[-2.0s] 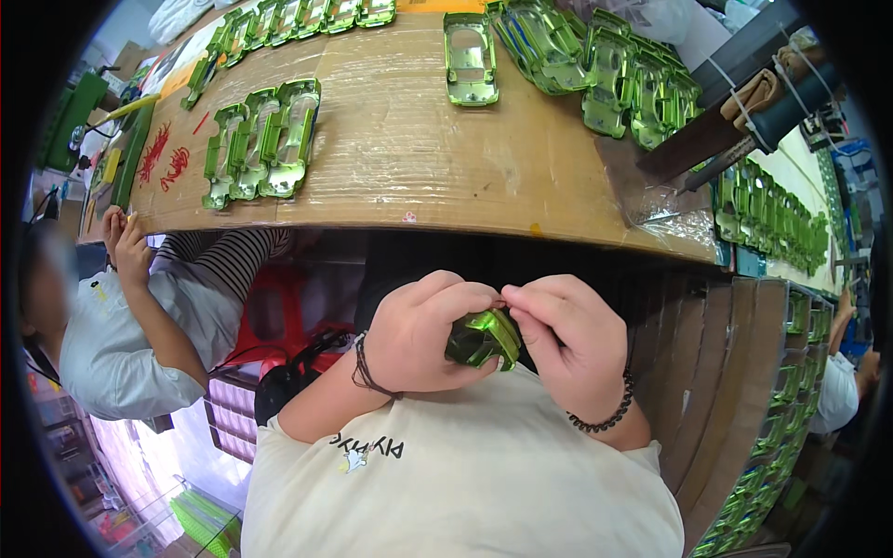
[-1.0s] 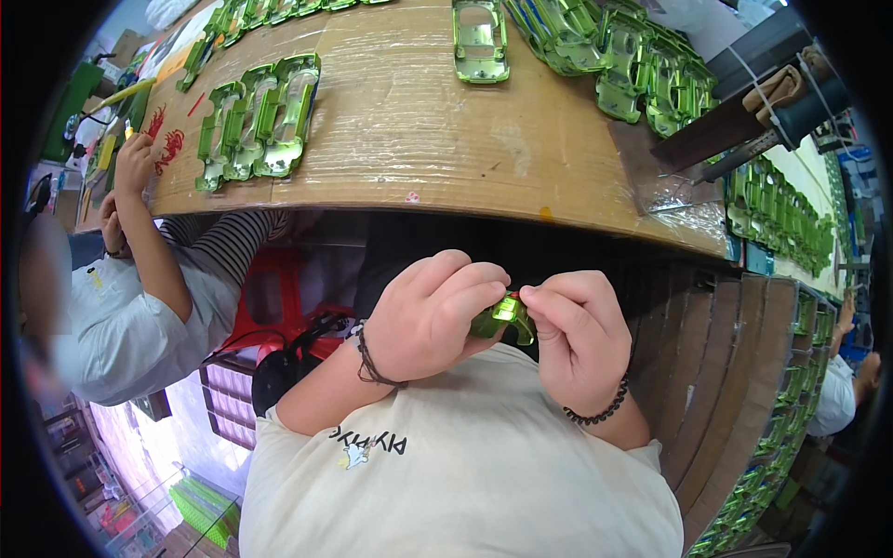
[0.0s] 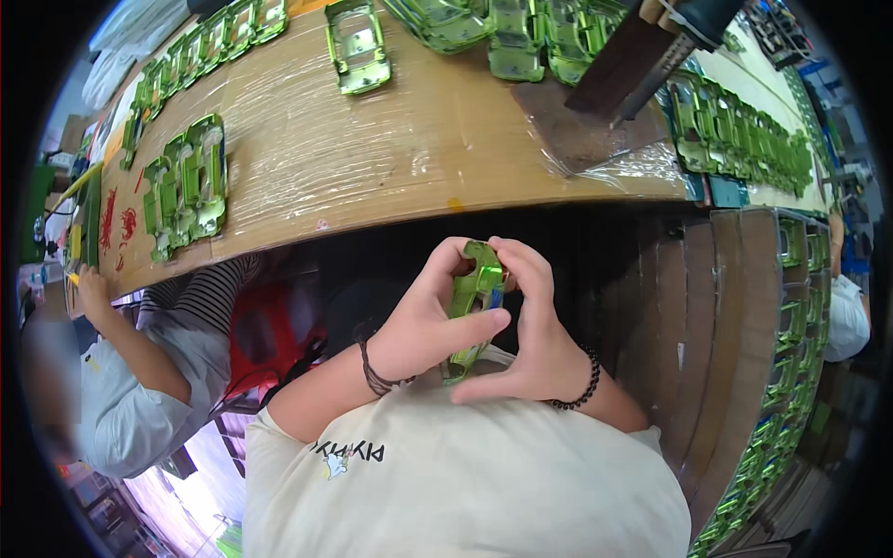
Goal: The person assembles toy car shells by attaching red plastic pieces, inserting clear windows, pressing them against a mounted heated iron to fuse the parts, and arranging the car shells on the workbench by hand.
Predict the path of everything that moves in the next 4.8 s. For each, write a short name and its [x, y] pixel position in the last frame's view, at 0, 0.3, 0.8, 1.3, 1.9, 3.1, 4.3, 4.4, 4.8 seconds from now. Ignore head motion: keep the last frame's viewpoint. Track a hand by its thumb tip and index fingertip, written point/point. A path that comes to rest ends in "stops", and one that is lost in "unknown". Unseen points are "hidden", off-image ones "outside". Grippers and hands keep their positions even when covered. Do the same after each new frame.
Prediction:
green toy car shell: [473, 307] [559, 285] [624, 212] [642, 212] [621, 198] [616, 199] [340, 70] [352, 56] [356, 34]
green toy car shell: [208, 174] [208, 174] [208, 174] [208, 174] [208, 174] [208, 174] [208, 176] [218, 171] [232, 165]
green toy car shell: [180, 188] [180, 188] [180, 188] [180, 188] [180, 188] [180, 188] [182, 187] [191, 182] [201, 176]
green toy car shell: [158, 206] [158, 206] [158, 206] [158, 206] [158, 206] [158, 206] [158, 194] [166, 187] [184, 174]
left hand: [503, 322]/[495, 257] [540, 246]/[554, 225] [596, 179]/[594, 145] [608, 171]/[606, 133] [576, 160]/[576, 137] [571, 166]/[562, 128] [200, 207]/[162, 194] [211, 202]/[168, 187] [224, 192]/[177, 173]
right hand: [456, 388]/[493, 258] [581, 328]/[584, 212] [688, 225]/[611, 151] [715, 218]/[630, 142] [692, 187]/[603, 140] [694, 194]/[587, 139] [362, 73]/[355, 32] [372, 61]/[359, 19] [378, 33]/[362, 2]

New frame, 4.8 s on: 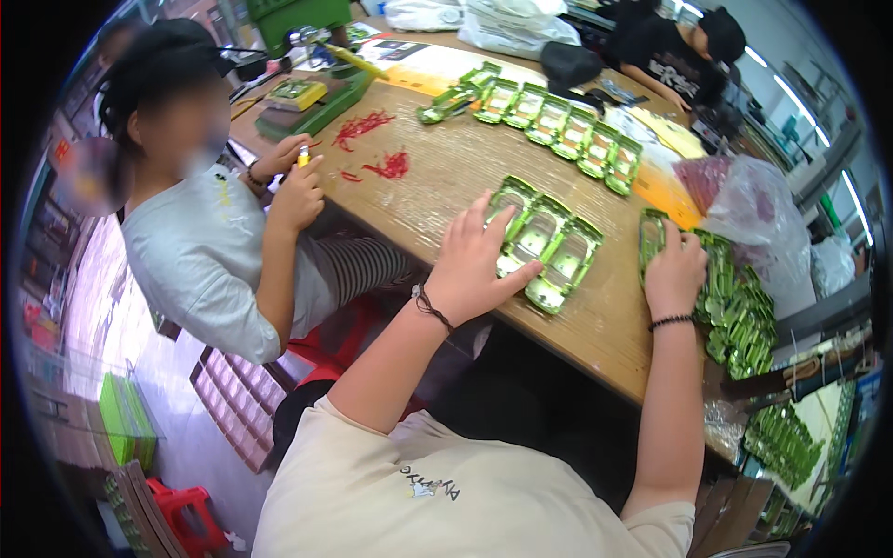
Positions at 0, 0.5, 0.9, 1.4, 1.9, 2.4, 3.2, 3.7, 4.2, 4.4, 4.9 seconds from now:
green toy car shell: [564, 265] [568, 248] [573, 251] [580, 267] [581, 271] [568, 256] [517, 237] [509, 234] [583, 291] [583, 291] [596, 309]
green toy car shell: [532, 240] [528, 240] [530, 242] [537, 268] [540, 273] [521, 263] [488, 200] [483, 203] [572, 258] stops
green toy car shell: [505, 212] [497, 223] [497, 223] [497, 223] [497, 223] [503, 202] [456, 177] [456, 175] [545, 224] stops
pile of red plastic pieces: [391, 165] [392, 166] [423, 159] [487, 160] [543, 185] [543, 185] [533, 187] [562, 254] [649, 340] [654, 341] [662, 344]
left hand: [527, 265]/[503, 205] [407, 182]/[353, 157] [444, 171]/[407, 128] [504, 169]/[501, 162] [533, 187]/[534, 155] [515, 249]/[538, 232] [498, 243]/[511, 210] [494, 242]/[507, 209] [569, 294]/[584, 255] [594, 310]/[597, 260] [580, 350]/[588, 330]
right hand: [664, 257]/[671, 227] [533, 294]/[546, 243] [529, 300]/[532, 265] [522, 328]/[540, 302] [528, 337]/[541, 299] [508, 316]/[541, 248] [543, 181]/[538, 168] [569, 262]/[566, 246] [653, 350]/[658, 337] [656, 346]/[663, 338] [668, 345]/[675, 339]

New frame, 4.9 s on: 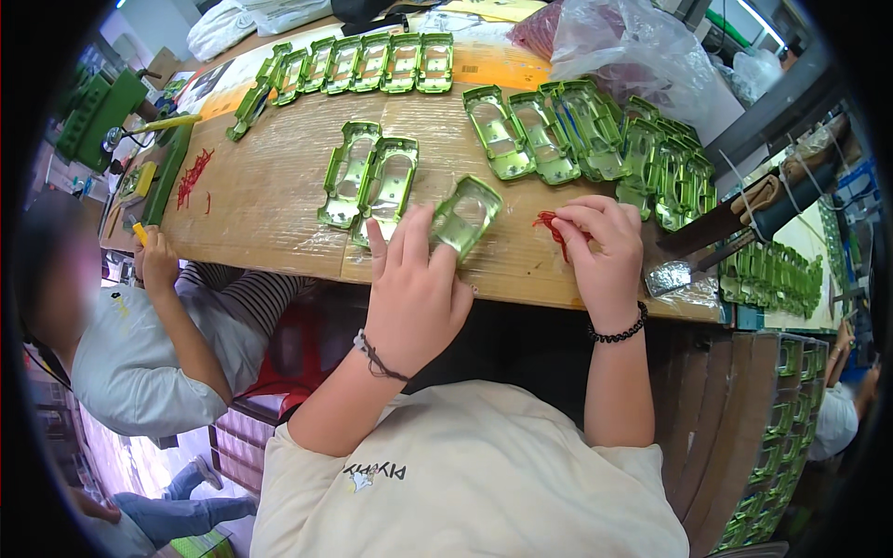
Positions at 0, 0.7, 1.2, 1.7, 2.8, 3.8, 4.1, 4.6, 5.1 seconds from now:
green toy car shell: [460, 223] [537, 362] [547, 367] [548, 367] [538, 346] [545, 375] [542, 367] [547, 368] [570, 357]
small red plastic piece: hidden [564, 335] [588, 343] [581, 350] [575, 339] hidden hidden hidden hidden
left hand: [452, 278]/[449, 254] [520, 377]/[551, 318] [521, 379]/[554, 330] [526, 373]/[556, 326] [508, 357]/[547, 330] [537, 413]/[575, 333] [539, 408]/[574, 324] [552, 411]/[582, 329] [559, 395]/[592, 325]
right hand: [562, 226]/[565, 216] [574, 346]/[615, 338] [594, 358]/[662, 364] [594, 366]/[656, 368] [590, 349]/[624, 362] [598, 371]/[657, 366] [599, 361]/[644, 362] [594, 386]/[633, 368] [618, 371]/[628, 344]

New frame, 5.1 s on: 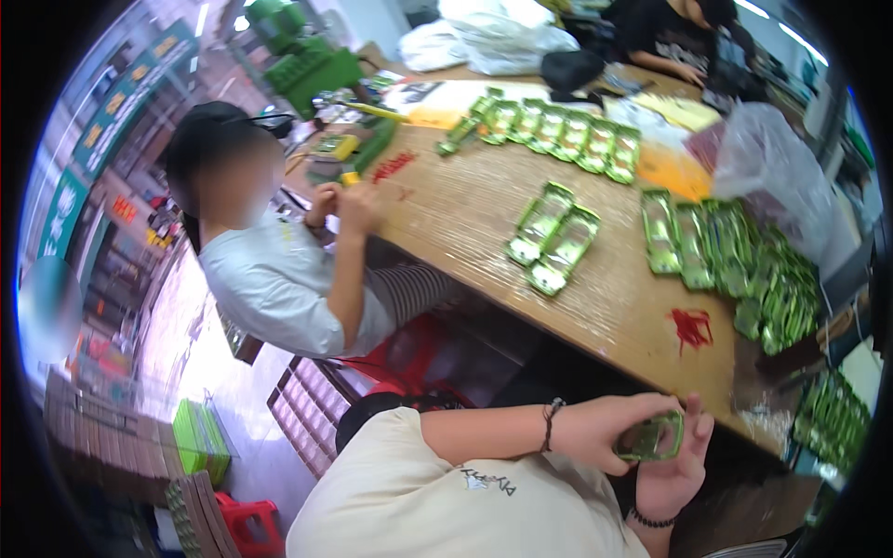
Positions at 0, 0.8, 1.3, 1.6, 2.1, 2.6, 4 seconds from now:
green toy car shell: [650, 437] [678, 453] [724, 456] [747, 434] [758, 437] [761, 436] [756, 430]
left hand: [628, 464]/[679, 411] [664, 488]/[697, 430] [721, 437]/[733, 417] [750, 410]/[749, 391] [763, 409]/[755, 395] [769, 401]/[756, 395] [757, 391]/[742, 379]
right hand: [684, 455]/[700, 438] [630, 488]/[710, 436] [736, 476]/[740, 426] [771, 451]/[757, 400] [784, 455]/[760, 405] [793, 446]/[762, 402] [786, 437]/[749, 388]

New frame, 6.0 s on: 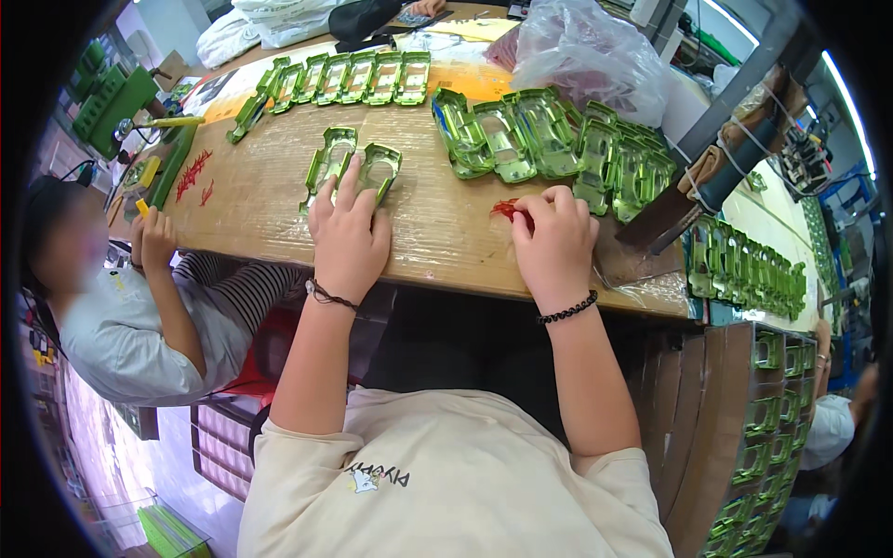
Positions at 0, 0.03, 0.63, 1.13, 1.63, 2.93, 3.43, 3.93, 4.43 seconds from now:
green toy car shell: [373, 181] [375, 183] [398, 308] [473, 331] [477, 332] [513, 359] [511, 354] [526, 358] [565, 353]
small red plastic piece: hidden hidden hidden [499, 310] [494, 315] [537, 336] hidden hidden hidden
left hand: [381, 215]/[373, 193] [381, 215]/[374, 196] [410, 358]/[422, 259] [464, 366]/[481, 297] [461, 365]/[477, 297] [503, 402]/[520, 326] [503, 404]/[520, 325] [511, 416]/[535, 334] [527, 415]/[555, 333]
right hand: [521, 220]/[526, 215] [521, 219]/[525, 215] [532, 199]/[534, 193] [509, 316]/[510, 298] [523, 336]/[506, 310] [544, 350]/[556, 343] [545, 346]/[546, 344] [548, 376]/[557, 357] [568, 373]/[579, 357]

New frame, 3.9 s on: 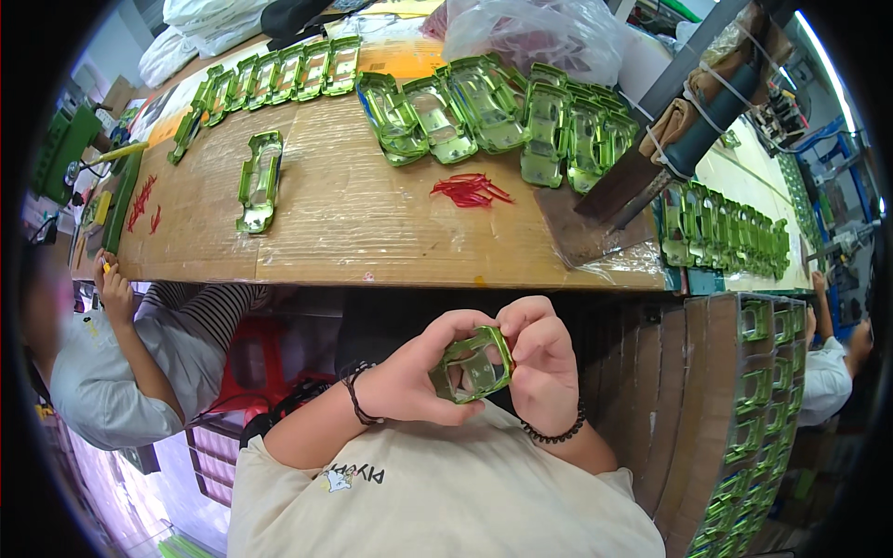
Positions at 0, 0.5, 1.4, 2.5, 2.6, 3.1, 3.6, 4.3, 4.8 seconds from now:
green toy car shell: [472, 365] [497, 360] [506, 351] [479, 352] [489, 351] [527, 340] [576, 337] [607, 288] [609, 285]
left hand: [476, 416]/[492, 327] [494, 413]/[516, 322] [519, 387]/[524, 311] [459, 359]/[485, 313] [458, 366]/[488, 310] [476, 364]/[504, 296] [542, 325]/[558, 283] [585, 249]/[594, 237] [583, 242]/[593, 235]
right hand: [508, 374]/[514, 354] [531, 366]/[541, 350] [557, 339]/[558, 327] [487, 380]/[508, 296] [509, 378]/[513, 296] [574, 360]/[553, 312] [612, 373]/[580, 323] [648, 310]/[615, 246] [659, 303]/[619, 246]

